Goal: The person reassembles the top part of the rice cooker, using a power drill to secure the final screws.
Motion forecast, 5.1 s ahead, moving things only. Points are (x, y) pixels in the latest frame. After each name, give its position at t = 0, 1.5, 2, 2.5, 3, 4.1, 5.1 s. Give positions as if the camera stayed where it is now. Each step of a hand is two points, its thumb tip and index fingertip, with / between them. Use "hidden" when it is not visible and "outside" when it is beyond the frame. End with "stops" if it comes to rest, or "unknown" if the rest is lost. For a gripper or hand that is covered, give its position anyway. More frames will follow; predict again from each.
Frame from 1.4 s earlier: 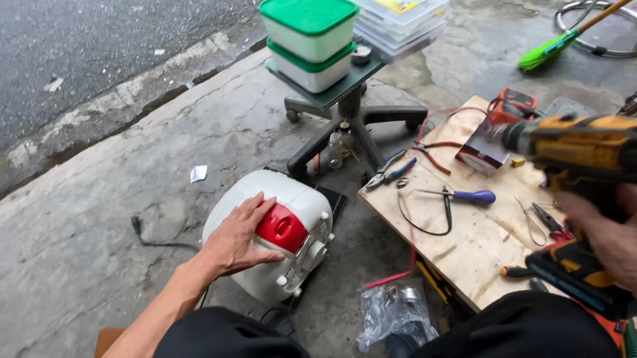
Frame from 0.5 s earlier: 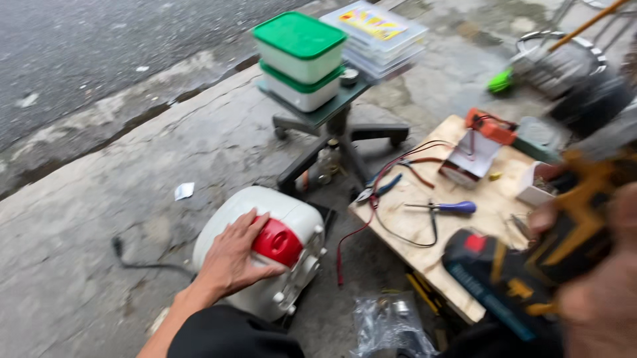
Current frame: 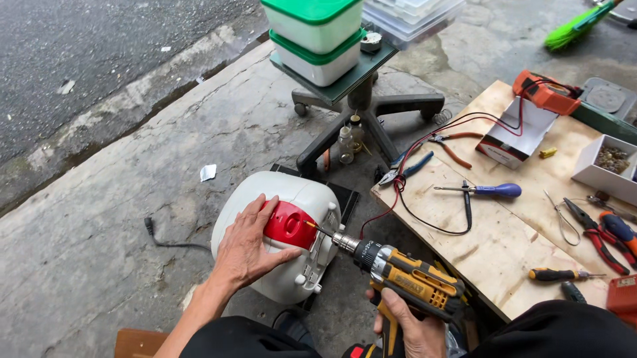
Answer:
yellow and black cordless drill: (408, 288) (410, 309) (408, 307) (408, 307) (409, 302) (410, 300) (414, 300)
left hand: (302, 257)/(276, 202) (287, 234)/(270, 206) (289, 235)/(270, 206) (289, 235)/(269, 206) (287, 237)/(269, 207) (288, 235)/(269, 206) (295, 238)/(288, 204)
right hand: (384, 291)/(378, 289) (400, 309)/(390, 298) stops

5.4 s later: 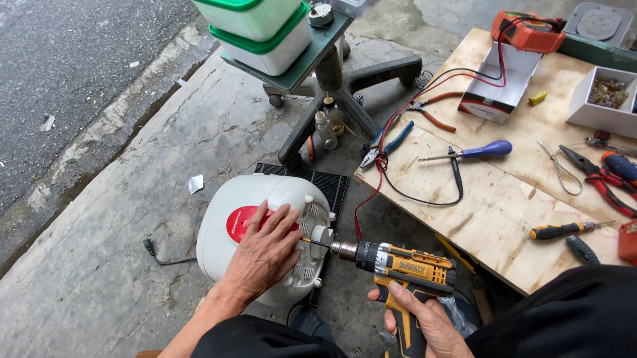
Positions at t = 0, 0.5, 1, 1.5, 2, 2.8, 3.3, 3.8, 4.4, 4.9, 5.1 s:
yellow and black cordless drill: (406, 278) (413, 271) (486, 267) (535, 194) (514, 185) stops
left hand: (300, 252)/(301, 238) (301, 247)/(297, 243) (303, 238)/(293, 242) (303, 247)/(296, 245) (202, 227)/(214, 225) (206, 234)/(219, 232) (208, 232)/(219, 233) (215, 231)/(224, 227) (219, 223)/(228, 225) (220, 222)/(221, 219) (222, 222)/(221, 221)
right hand: (394, 290)/(382, 290) (399, 286)/(381, 300) (469, 271)/(451, 261) (527, 184)/(517, 188) (423, 219)/(416, 196) (245, 247)/(247, 210) (244, 249)/(245, 214) (301, 241)/(303, 227) (279, 254)/(301, 216) (259, 253)/(261, 209) (259, 252)/(259, 210)

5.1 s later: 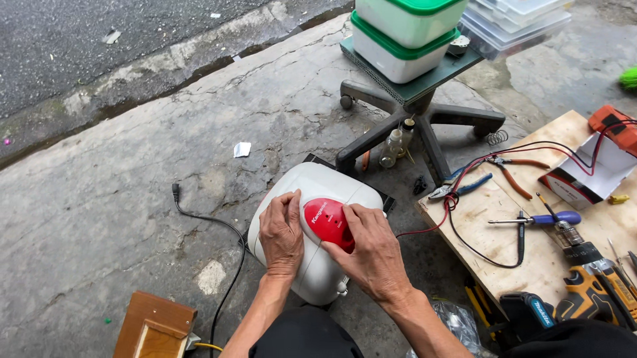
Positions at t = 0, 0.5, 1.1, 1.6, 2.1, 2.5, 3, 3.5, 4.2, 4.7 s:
white rice cooker: (316, 232) (313, 233) (309, 232) (308, 233) (304, 231) (297, 231) (290, 231) stops
red control panel cover: (329, 223) (330, 223) (330, 224) (334, 225) (337, 228) (328, 220) (330, 221) (341, 224) (343, 225) (337, 221)
left hand: (299, 205)/(296, 204) (297, 205)/(294, 204) (294, 207)/(293, 206) (294, 209)/(293, 209) (291, 209)/(291, 207) stops
right hand: (326, 249)/(345, 209) (325, 252)/(342, 210) (323, 252)/(339, 207) (337, 262)/(354, 223) (340, 266)/(355, 223) (306, 240)/(305, 209) (302, 241)/(304, 201) (320, 254)/(330, 204) (319, 250)/(324, 213) (305, 241)/(304, 207)

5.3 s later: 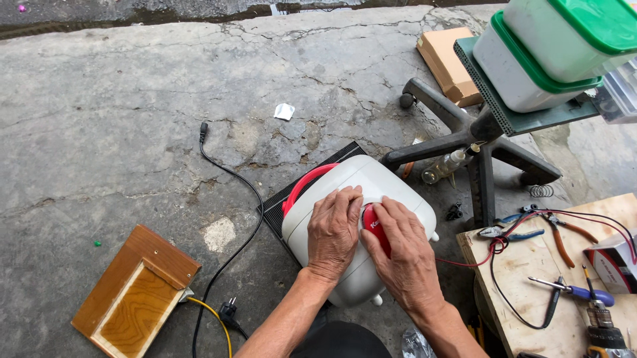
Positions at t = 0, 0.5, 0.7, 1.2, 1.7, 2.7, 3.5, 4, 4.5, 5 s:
white rice cooker: (357, 229) (366, 229) (371, 228) (400, 230) (393, 230) (412, 239) (368, 220) stops
red control panel cover: (380, 229) (387, 235) (387, 235) (387, 235) (378, 238) (368, 232) (379, 248) stops
left hand: (362, 206)/(360, 203) (362, 205)/(361, 203) (368, 205)/(362, 202) (383, 200)/(389, 207) (421, 243)/(405, 202) (411, 275)/(395, 208) (354, 207)/(351, 177) stops
right hand: (364, 239)/(376, 209) (510, 246)/(502, 225) (446, 225)/(439, 209) (393, 220)/(397, 212) (538, 254)/(529, 260) (438, 268)/(443, 245) (377, 258)/(399, 220) (378, 262)/(395, 223) (379, 266)/(415, 224) (379, 264)/(413, 222)

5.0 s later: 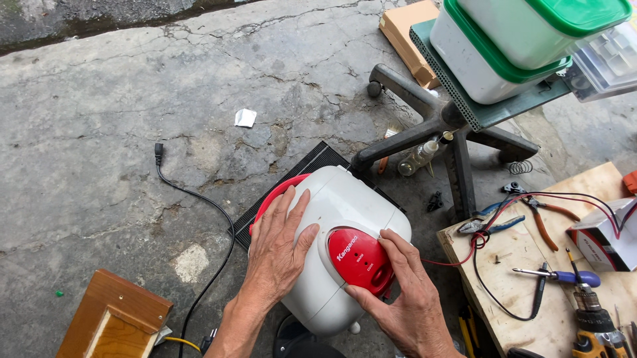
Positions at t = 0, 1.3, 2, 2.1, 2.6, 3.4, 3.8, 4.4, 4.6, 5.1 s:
white rice cooker: (330, 249) (331, 251) (329, 248) (329, 249) (334, 249) (375, 275) (382, 278) (386, 282) stops
red control panel cover: (359, 261) (357, 263) (351, 260) (350, 262) (352, 261) (402, 283) (392, 279) (394, 280) (395, 283) (401, 290)
left hand: (316, 234)/(307, 198) (326, 241)/(302, 192) (326, 245)/(294, 190) (326, 248)/(292, 195) (328, 244)/(292, 191) (349, 305)/(378, 241) (351, 302)/(366, 232) (348, 299)/(366, 238) (354, 303)/(370, 245) (366, 311)/(390, 258)
right hand: (351, 294)/(381, 244) (350, 295)/(379, 247) (331, 275)/(343, 235) (333, 275)/(345, 239) (335, 275)/(341, 241) (379, 324)/(390, 285) (373, 325)/(382, 290) (373, 342)/(380, 293) (372, 343)/(381, 295) (355, 328)/(392, 293)

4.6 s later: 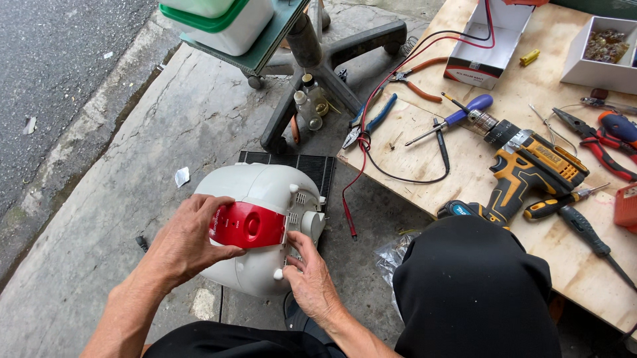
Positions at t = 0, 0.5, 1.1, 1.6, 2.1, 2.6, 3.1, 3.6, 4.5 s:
white rice cooker: (258, 228) (258, 229) (259, 227) (258, 228) (256, 228) (254, 231) (250, 230) (234, 232) (213, 230)
red control panel cover: (248, 225) (257, 227) (255, 223) (256, 228) (254, 230) (253, 233) (250, 229) (247, 225) (228, 222)
left hand: (243, 257)/(234, 209) (257, 257)/(259, 207) (252, 250)/(257, 202) (260, 253)/(256, 215) (251, 262)/(255, 210) (253, 263)/(255, 215) (238, 261)/(218, 215) (241, 248)/(203, 215) (203, 224)/(198, 206)
right hand: (287, 277)/(285, 237) (257, 275)/(301, 230) (256, 275)/(296, 230) (253, 280)/(297, 234) (255, 282)/(294, 236) (253, 283)/(295, 238) (258, 282)/(293, 232) (268, 277)/(301, 227) (229, 246)/(215, 216)

